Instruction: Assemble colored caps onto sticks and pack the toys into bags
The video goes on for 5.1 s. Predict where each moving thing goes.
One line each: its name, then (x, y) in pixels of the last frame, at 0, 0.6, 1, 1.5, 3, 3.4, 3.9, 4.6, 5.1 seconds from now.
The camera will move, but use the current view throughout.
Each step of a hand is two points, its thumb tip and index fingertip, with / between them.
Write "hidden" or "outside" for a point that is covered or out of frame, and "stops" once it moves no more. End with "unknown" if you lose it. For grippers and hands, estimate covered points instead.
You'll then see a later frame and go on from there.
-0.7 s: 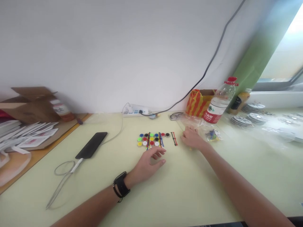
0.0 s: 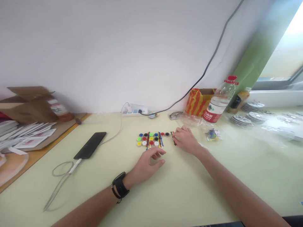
black arrow stick: (173, 138) (176, 131) (176, 130) (175, 134) (163, 154) (162, 156) (163, 159) (165, 158) (166, 156)
black round cap: (167, 134) (167, 134) (167, 134) (167, 134) (161, 154) (162, 155) (162, 159) (164, 156) (164, 154)
left hand: (164, 161)/(166, 155) (164, 161)/(166, 157) (163, 161)/(164, 161) (162, 161)/(162, 163) (164, 158)/(166, 153) (166, 159)/(168, 156) (165, 163)/(165, 161) (165, 160)/(165, 154) (165, 159)/(163, 153)
right hand: (175, 138)/(174, 139) (178, 133)/(177, 135) (179, 132)/(174, 131) (176, 134)/(172, 137) (168, 154)/(165, 155) (167, 159)/(165, 157) (167, 160)/(168, 160) (170, 152)/(169, 152) (171, 150)/(170, 152)

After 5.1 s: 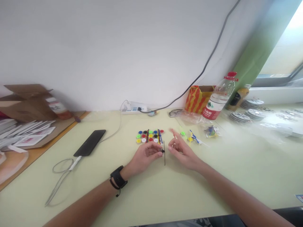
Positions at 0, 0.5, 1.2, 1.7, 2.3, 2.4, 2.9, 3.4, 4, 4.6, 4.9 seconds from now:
black arrow stick: (164, 153) (164, 152) (164, 151) (165, 153) (177, 141) (183, 134) (182, 141) (190, 137) hidden hidden hidden
black round cap: (163, 151) (163, 151) (163, 150) (163, 152) (175, 140) (182, 135) hidden hidden hidden hidden hidden
left hand: (163, 155)/(162, 150) (163, 154)/(162, 150) (163, 154)/(162, 150) (163, 156)/(163, 151) (163, 154)/(163, 150) (163, 155)/(163, 153) (164, 156)/(163, 158) (164, 157)/(163, 159) stops
right hand: (170, 147)/(168, 149) (164, 153)/(168, 152) (170, 146)/(180, 161) (165, 153)/(169, 158) (178, 140)/(180, 146) (182, 138)/(184, 143) (184, 143)/(186, 146) (188, 137)/(189, 138) (177, 145)/(173, 141) (178, 143)/(175, 145) (179, 144)/(176, 146)

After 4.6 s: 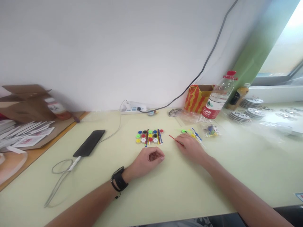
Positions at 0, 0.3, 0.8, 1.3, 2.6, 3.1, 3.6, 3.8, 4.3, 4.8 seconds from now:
red arrow stick: (174, 139) (174, 139) (173, 137) (173, 136) (167, 134) (167, 134) (167, 136) (169, 137) (171, 153) (164, 150)
red round cap: (161, 131) (161, 131) (161, 131) (161, 131) (161, 131) (162, 131) (163, 132) (164, 133) (165, 151) (166, 155)
left hand: (165, 158)/(163, 160) (165, 158)/(163, 160) (165, 159)/(163, 160) (165, 158)/(164, 161) (165, 159)/(164, 161) (165, 159)/(164, 161) (165, 159)/(164, 161) (165, 159)/(164, 161) (164, 157)/(163, 147) (164, 155)/(163, 146)
right hand: (178, 142)/(175, 145) (179, 144)/(176, 146) (177, 146)/(171, 142) (176, 139)/(170, 137) (170, 146)/(165, 137) (169, 147)/(164, 138) (170, 148)/(165, 141) (171, 147)/(168, 145) (168, 156)/(181, 159) (169, 160)/(175, 160)

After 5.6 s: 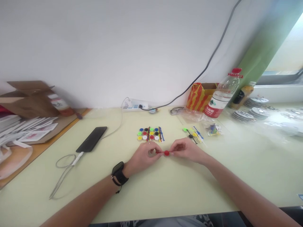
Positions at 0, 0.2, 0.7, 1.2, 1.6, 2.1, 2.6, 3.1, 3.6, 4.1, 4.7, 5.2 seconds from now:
green spinner toy: (185, 130) (185, 130) (185, 130) (185, 130) (185, 130) (185, 130) (184, 132) (183, 137) (178, 143) (168, 153) (168, 153) (166, 155)
black arrow stick: (191, 136) (191, 136) (191, 136) (191, 136) (191, 136) (191, 136) (186, 136) (186, 139) (181, 145) (174, 158) (176, 158) (174, 160)
black round cap: (190, 136) (190, 136) (190, 136) (190, 136) (190, 136) (190, 136) (187, 137) (188, 140) (184, 145) (173, 157) (173, 158) (173, 161)
red arrow stick: (166, 153) (166, 152) (168, 152) (167, 152) (167, 152) (167, 152) (167, 152) (167, 152) (169, 157) (167, 160) (167, 160) (161, 159)
red round cap: (167, 153) (167, 153) (167, 152) (167, 152) (167, 152) (167, 152) (167, 152) (167, 152) (167, 153) (166, 159) (166, 159) (159, 159)
yellow spinner toy: (195, 134) (195, 134) (195, 134) (195, 134) (195, 134) hidden hidden hidden hidden (180, 160) stops
blue spinner toy: (198, 132) (198, 132) (198, 132) (198, 132) (198, 132) hidden hidden hidden hidden (176, 152) (176, 151) (172, 155)
white spinner toy: (201, 139) (201, 139) (201, 139) (201, 139) hidden hidden hidden hidden hidden (192, 149) (183, 150) (178, 153)
left hand: (161, 154)/(162, 155) (161, 154)/(163, 155) (164, 157)/(168, 155) (164, 155)/(167, 146) (159, 146)/(161, 141) (160, 148)/(162, 143) (161, 150)/(163, 143) (162, 151)/(166, 143) (166, 160)/(171, 155) (169, 169)/(170, 144) (167, 163)/(172, 155) (168, 163)/(174, 155)
right hand: (170, 155)/(171, 154) (171, 153)/(171, 154) (172, 152)/(171, 154) (172, 146)/(171, 138) (183, 136)/(194, 158) (185, 135)/(186, 129) (189, 141)/(184, 132) (192, 144)/(186, 136) (189, 148)/(180, 142) (182, 156)/(176, 139) (185, 151)/(178, 147) (180, 168)/(173, 147)

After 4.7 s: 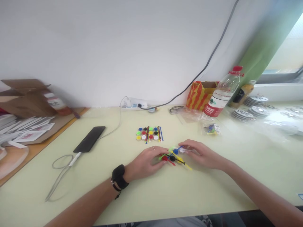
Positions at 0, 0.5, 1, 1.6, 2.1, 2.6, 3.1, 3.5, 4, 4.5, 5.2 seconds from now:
red arrow stick: (167, 160) (160, 159) (157, 159) stops
red round cap: (165, 159) (158, 160) stops
blue spinner toy: (176, 151) (171, 155) stops
clear plastic bag: (190, 115) (190, 115) (190, 116) (189, 115) (168, 146) (165, 145) (164, 144) (168, 132) (166, 129) (170, 133) (162, 128)
left hand: (166, 163)/(171, 155) (167, 164)/(173, 155) (165, 154)/(167, 143) (157, 119)/(158, 115) (167, 133)/(168, 131) (161, 131)/(155, 135) (159, 132)/(158, 134) (154, 129)/(155, 123) (159, 138)/(160, 130) (155, 128)/(155, 129) (154, 122)/(156, 120)
right hand: (185, 151)/(178, 146) (180, 168)/(173, 146) (192, 119)/(191, 116) (194, 108)/(194, 107) (170, 133)/(163, 126) (171, 129)/(164, 123) (168, 129)/(161, 121) (170, 134)/(159, 118) (172, 135)/(163, 125) (180, 130)/(176, 127) (172, 125)/(167, 116)

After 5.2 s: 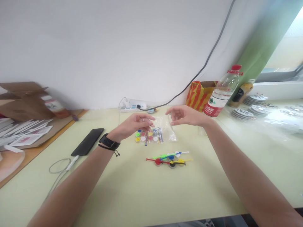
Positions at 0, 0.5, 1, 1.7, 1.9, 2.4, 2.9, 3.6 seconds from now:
clear plastic bag: (161, 129) (159, 123) (163, 124) (160, 123) (160, 123) (159, 120) (164, 128) (169, 130)
left hand: (153, 123)/(155, 121) (153, 119)/(151, 118) (152, 121)/(151, 120) (152, 122)/(150, 120) (151, 122)/(150, 118) (153, 120)/(155, 118) (153, 120)/(159, 121) (151, 121)/(161, 127)
right hand: (171, 125)/(167, 116) (168, 114)/(170, 110) (171, 119)/(169, 117) (171, 118)/(172, 115) (172, 118)/(171, 115) (174, 114)/(165, 120) (181, 139)/(152, 128) (166, 129)/(141, 127)

